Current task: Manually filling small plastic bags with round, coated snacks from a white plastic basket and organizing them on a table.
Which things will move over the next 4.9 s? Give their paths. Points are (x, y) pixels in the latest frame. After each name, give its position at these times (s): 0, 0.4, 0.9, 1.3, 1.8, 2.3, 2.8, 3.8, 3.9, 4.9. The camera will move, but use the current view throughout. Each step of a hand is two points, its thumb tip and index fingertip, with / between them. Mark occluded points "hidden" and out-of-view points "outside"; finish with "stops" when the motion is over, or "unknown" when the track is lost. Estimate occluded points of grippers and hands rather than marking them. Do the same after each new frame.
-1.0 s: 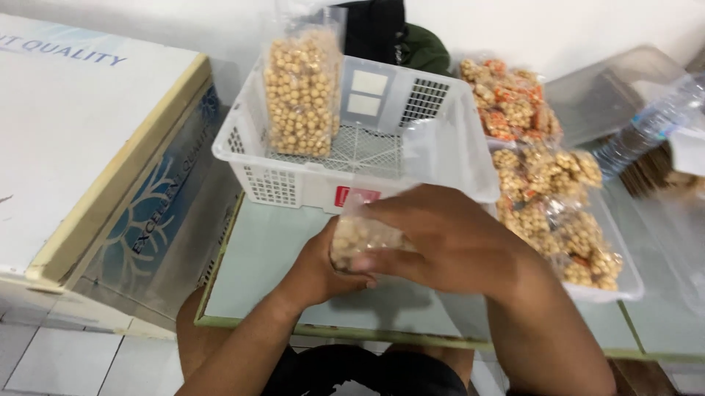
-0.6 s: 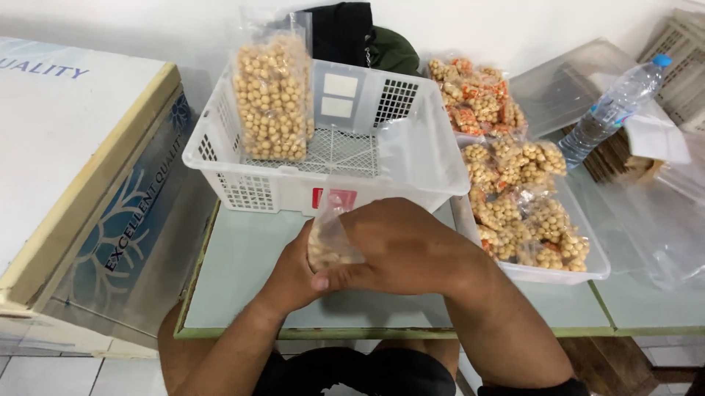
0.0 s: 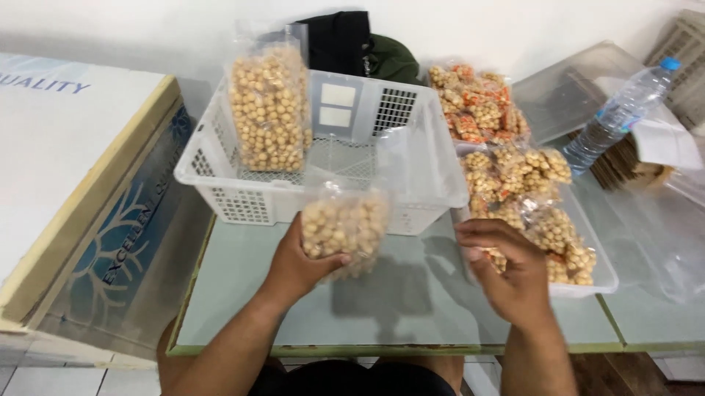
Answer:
clear plastic bag partly filled with snack packets: (345, 228) (343, 228) (349, 228) (348, 230) (349, 231) (336, 235) (338, 242) (346, 229) stops
small packet of round snacks: hidden hidden (540, 195) (562, 189) (389, 170) (341, 217) hidden hidden hidden hidden
left hand: (352, 259)/(325, 213) (355, 256)/(332, 207) (354, 264)/(326, 215) (350, 265)/(327, 213) (347, 271)/(325, 213) (350, 269)/(326, 211) (341, 283)/(322, 214) (338, 283)/(326, 216) (339, 278)/(327, 215) (342, 272)/(329, 224)
right hand: (468, 250)/(460, 243) (539, 210)/(531, 198) (526, 202)/(542, 182) (544, 194)/(577, 201) (383, 200)/(388, 159) (351, 228)/(351, 233) (341, 223)/(344, 217) (449, 131)/(425, 121) (493, 113)/(474, 101) (577, 186)/(601, 197)

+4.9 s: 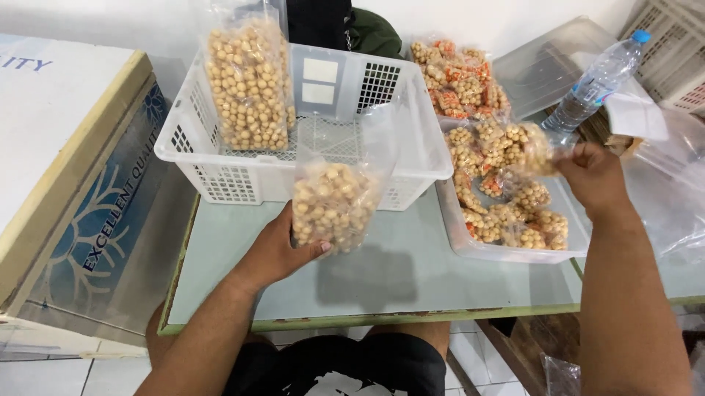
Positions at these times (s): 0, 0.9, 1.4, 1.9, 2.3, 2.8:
small packet of round snacks: (538, 155) (348, 178) (339, 182) hidden hidden hidden
left hand: (331, 246)/(316, 201) (331, 245)/(317, 203) (332, 248)/(316, 204) (328, 253)/(310, 196) (349, 208)/(327, 151) (345, 194)/(329, 165)
right hand: (553, 158)/(574, 167) (355, 147)/(357, 164) (348, 154)/(344, 172) (361, 202)/(351, 187) (365, 202)/(355, 200) (368, 191)/(362, 178)

